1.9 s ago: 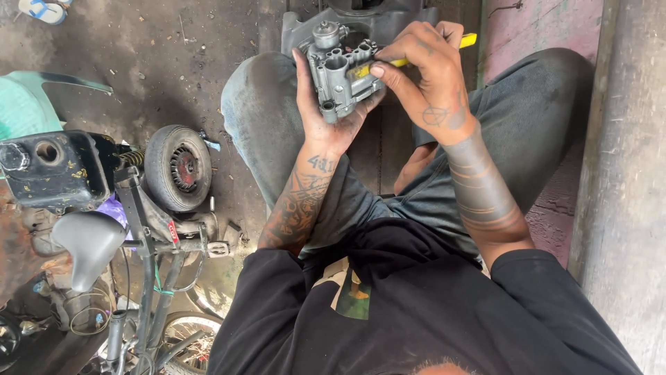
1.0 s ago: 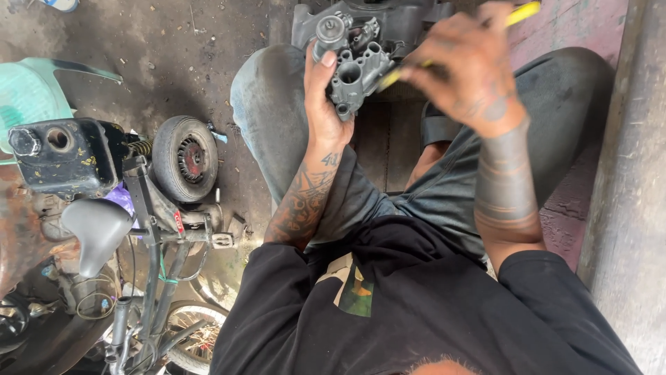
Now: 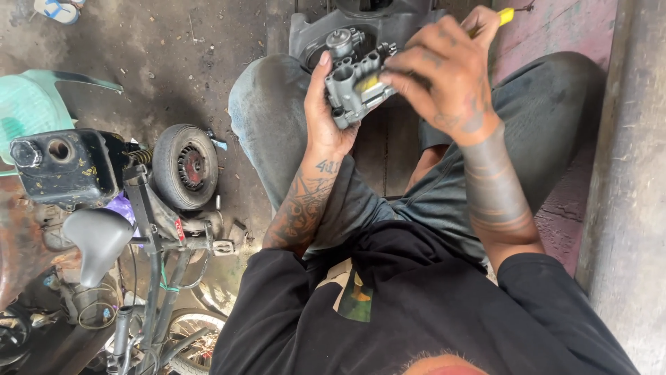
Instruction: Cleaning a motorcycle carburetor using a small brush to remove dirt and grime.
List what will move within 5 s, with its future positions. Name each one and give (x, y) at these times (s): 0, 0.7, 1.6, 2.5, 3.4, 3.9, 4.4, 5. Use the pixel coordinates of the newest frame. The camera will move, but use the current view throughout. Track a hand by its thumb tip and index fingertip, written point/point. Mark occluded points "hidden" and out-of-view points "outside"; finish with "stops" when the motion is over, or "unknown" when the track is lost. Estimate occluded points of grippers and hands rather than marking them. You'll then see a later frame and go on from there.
gray metal carburetor: (356, 78) (356, 76) (353, 70) (361, 78) (359, 81) (357, 71) (331, 83) (326, 81)
small yellow brush: (434, 51) (426, 66) (424, 76) (444, 64) (454, 43) (422, 86) (424, 117) (420, 113)
left hand: (323, 64)/(348, 49) (324, 59)/(356, 48) (341, 67)/(330, 39) (347, 71)/(340, 47) (324, 73)/(350, 52) (324, 66)/(359, 60) (300, 90)/(303, 48) (294, 88)/(305, 61)
right hand: (375, 75)/(386, 65) (365, 88)/(374, 77) (375, 96)/(383, 89) (387, 80)/(397, 75) (399, 50)/(417, 44) (383, 95)/(386, 85) (390, 117)/(384, 104) (391, 114)/(387, 101)

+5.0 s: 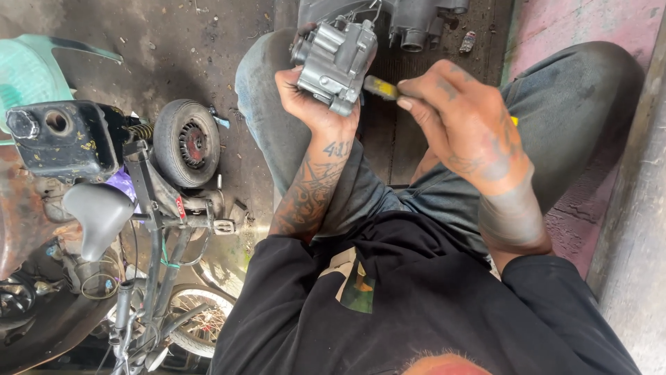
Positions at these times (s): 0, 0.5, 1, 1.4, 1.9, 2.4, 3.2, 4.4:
small yellow brush: (441, 103) (415, 112) (405, 104) (405, 102) (409, 94) (412, 93) (407, 93) (493, 34)
left hand: (302, 68)/(315, 39) (300, 71)/(308, 24) (299, 69)/(312, 53) (300, 69)/(311, 35) (301, 68)/(309, 31) (297, 71)/(310, 57) (298, 71)/(309, 36) (305, 60)/(347, 31)
right hand: (409, 102)/(406, 88) (381, 115)/(372, 99) (369, 106)/(363, 90) (366, 100)/(361, 87) (368, 94)/(364, 85) (373, 104)/(370, 93) (367, 103)/(364, 91) (425, 50)/(434, 37)

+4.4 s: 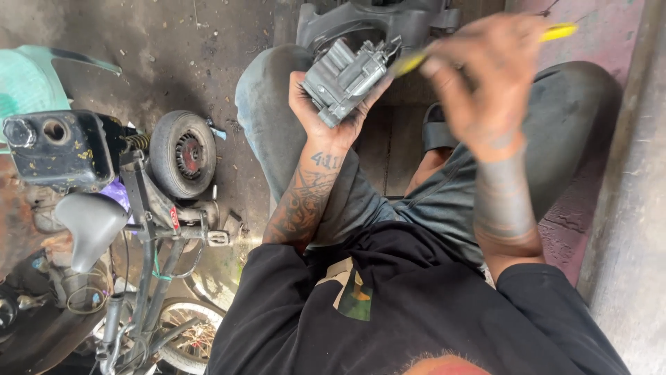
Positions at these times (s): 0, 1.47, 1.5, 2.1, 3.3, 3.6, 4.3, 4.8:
gray metal carburetor: (346, 79) (350, 98) (349, 98) (349, 108) (353, 103) (358, 108) (359, 116) (356, 110)
small yellow brush: (484, 48) (462, 53) (486, 41) (458, 61) (451, 57) (445, 61) (468, 57) (471, 53)
left hand: (308, 72)/(349, 46) (316, 87)/(339, 45) (316, 89)/(339, 46) (320, 97)/(347, 63) (331, 77)/(359, 81) (335, 79)/(366, 88) (335, 90)/(352, 94) (333, 88)/(359, 87)
right hand: (422, 62)/(430, 50) (408, 71)/(410, 65) (421, 51)/(425, 46) (405, 65)/(412, 63) (402, 69)/(412, 67) (401, 81)/(409, 73) (414, 77)/(422, 78) (416, 72)/(429, 71)

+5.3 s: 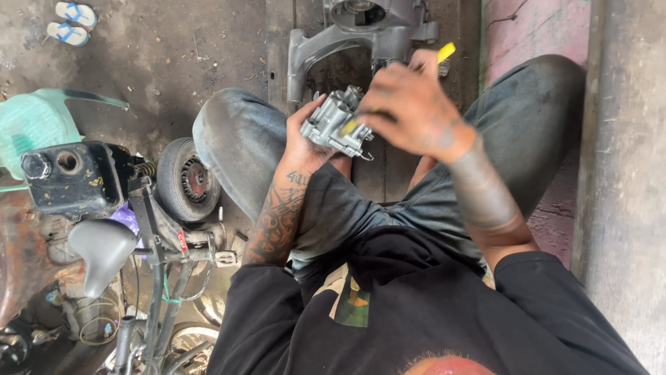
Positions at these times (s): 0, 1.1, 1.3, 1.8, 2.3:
small yellow brush: (398, 90) (436, 61) (405, 78) (400, 89) (431, 62)
right hand: (359, 116)/(367, 114) (392, 82)/(404, 76) (368, 105)/(380, 98) (365, 124)/(378, 114) (387, 88)/(397, 80)

